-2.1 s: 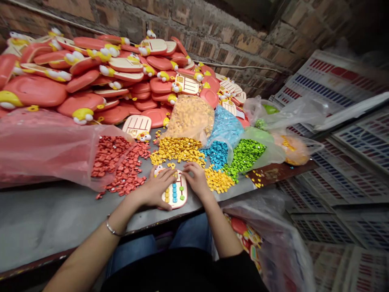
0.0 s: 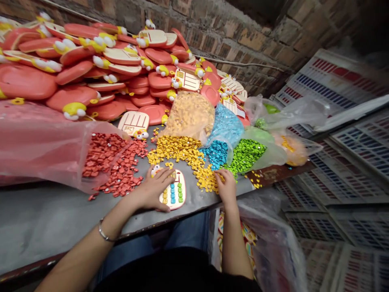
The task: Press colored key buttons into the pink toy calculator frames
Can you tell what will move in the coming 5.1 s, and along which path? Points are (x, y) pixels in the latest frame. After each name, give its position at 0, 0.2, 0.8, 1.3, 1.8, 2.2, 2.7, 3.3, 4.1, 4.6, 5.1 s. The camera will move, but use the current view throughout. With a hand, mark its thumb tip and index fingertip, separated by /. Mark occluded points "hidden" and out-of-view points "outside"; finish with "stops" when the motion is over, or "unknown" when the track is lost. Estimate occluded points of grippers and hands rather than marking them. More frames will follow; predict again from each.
left hand: (169, 210)/(176, 182) (169, 210)/(176, 181) (169, 210)/(176, 182) (169, 210)/(177, 181) (170, 210)/(177, 182) (171, 208)/(177, 180) (171, 211)/(178, 179) (171, 211)/(178, 177) (161, 177)/(170, 161) (164, 177)/(170, 171) (165, 175)/(166, 172)
right hand: (216, 174)/(213, 173) (217, 171)/(213, 172) (208, 176)/(204, 177) (198, 190)/(193, 191) (196, 189)/(194, 191) (182, 173)/(180, 176) (178, 173)/(178, 174) (179, 174)/(177, 174) unknown

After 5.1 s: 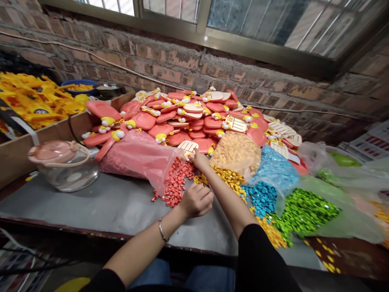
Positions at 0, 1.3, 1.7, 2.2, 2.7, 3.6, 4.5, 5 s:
pink toy calculator: (188, 149) (209, 220) (209, 218) (210, 220) (206, 224) (210, 219) (207, 214) (207, 215)
red key button: hidden hidden (218, 181) (218, 203) (201, 211) (198, 225) stops
red key button: hidden hidden hidden hidden hidden (198, 166) (214, 187) (215, 203)
left hand: (211, 200)/(211, 197) (207, 203)/(209, 197) (201, 201)/(207, 200) (198, 202)/(205, 200) (201, 204)/(203, 201) (199, 211)/(206, 201) (198, 201)/(204, 196) (198, 200)/(204, 196)
right hand: (190, 156)/(194, 149) (201, 162)/(200, 161) (218, 183)/(216, 181) (218, 204)/(215, 205) (200, 211)/(196, 211) (199, 165)/(200, 165) (215, 188)/(214, 187) (216, 202)/(215, 207)

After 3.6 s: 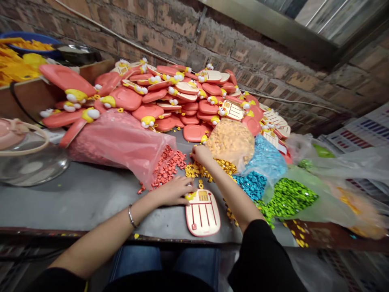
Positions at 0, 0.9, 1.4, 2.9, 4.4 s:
red key button: (191, 155) (207, 178) (207, 193) (189, 214) (189, 214)
red key button: hidden hidden hidden (193, 156) (189, 208)
left hand: (191, 203)/(199, 192) (190, 192)/(196, 187) (190, 191)/(196, 187) (186, 215)/(197, 192) (188, 212)/(198, 188)
right hand: (191, 154)/(193, 154) (209, 179)/(207, 179) (208, 193)/(208, 197) (193, 158)/(191, 160) (194, 158)/(190, 160)

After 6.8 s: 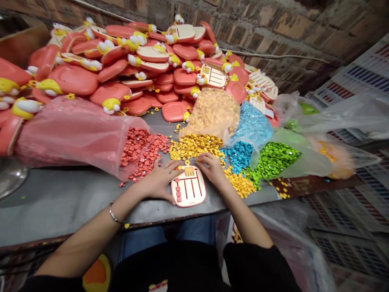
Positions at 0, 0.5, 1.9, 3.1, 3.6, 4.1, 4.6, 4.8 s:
yellow key button: (197, 161) (195, 169) (188, 199) stops
yellow key button: hidden hidden (193, 168) (199, 176) (187, 182) (186, 195) stops
yellow key button: hidden hidden hidden hidden hidden (208, 165) (198, 174) (195, 178)
right hand: (197, 162)/(195, 164) (196, 170)/(193, 173) (194, 170)/(192, 171) (199, 179)/(195, 178) (189, 181)/(186, 183) (210, 168)/(205, 168) (199, 178)/(196, 181) (196, 180)/(194, 184)

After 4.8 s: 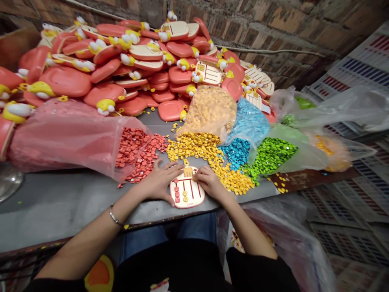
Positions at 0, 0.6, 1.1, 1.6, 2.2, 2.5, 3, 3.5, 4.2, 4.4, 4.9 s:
yellow key button: (193, 177) (183, 186) stops
yellow key button: hidden hidden hidden hidden (213, 166) (200, 168) (194, 175) (183, 184) stops
blue key button: hidden hidden hidden hidden hidden hidden hidden hidden (224, 155) (206, 165) (196, 177)
left hand: (178, 203)/(185, 172) (178, 203)/(186, 171) (178, 203)/(185, 167) (178, 205)/(187, 170) (178, 203)/(186, 171) (178, 202)/(186, 171) (178, 203)/(186, 173) (178, 202)/(186, 172) (181, 210)/(192, 173) stops
right hand: (194, 179)/(192, 183) (183, 187)/(179, 178) (180, 199)/(177, 179) (217, 174)/(214, 172) (215, 169)/(209, 170) (201, 170)/(197, 169) (196, 177)/(193, 179) (203, 173)/(200, 172) (227, 159)/(222, 157) (206, 165)/(203, 163) (197, 178)/(194, 181)

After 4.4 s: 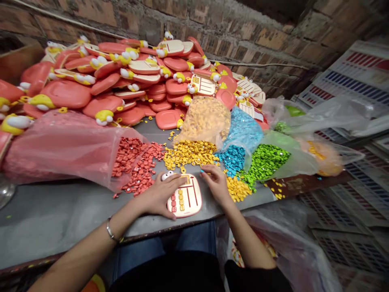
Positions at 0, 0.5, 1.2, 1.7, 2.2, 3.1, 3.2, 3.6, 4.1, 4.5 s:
blue key button: (202, 172) (192, 185) (189, 205) stops
blue key button: hidden hidden hidden (216, 162) (192, 177) (189, 200) stops
blue key button: hidden hidden hidden hidden hidden hidden hidden (212, 160) (191, 176) (192, 185)
right hand: (203, 173)/(200, 170) (194, 186)/(191, 189) (219, 166)/(215, 166) (217, 164)/(215, 163) (192, 180)/(191, 184) (199, 186)/(196, 187) (212, 169)/(208, 169) (211, 162)/(211, 164) (192, 177)/(187, 177) (191, 186)/(187, 188)

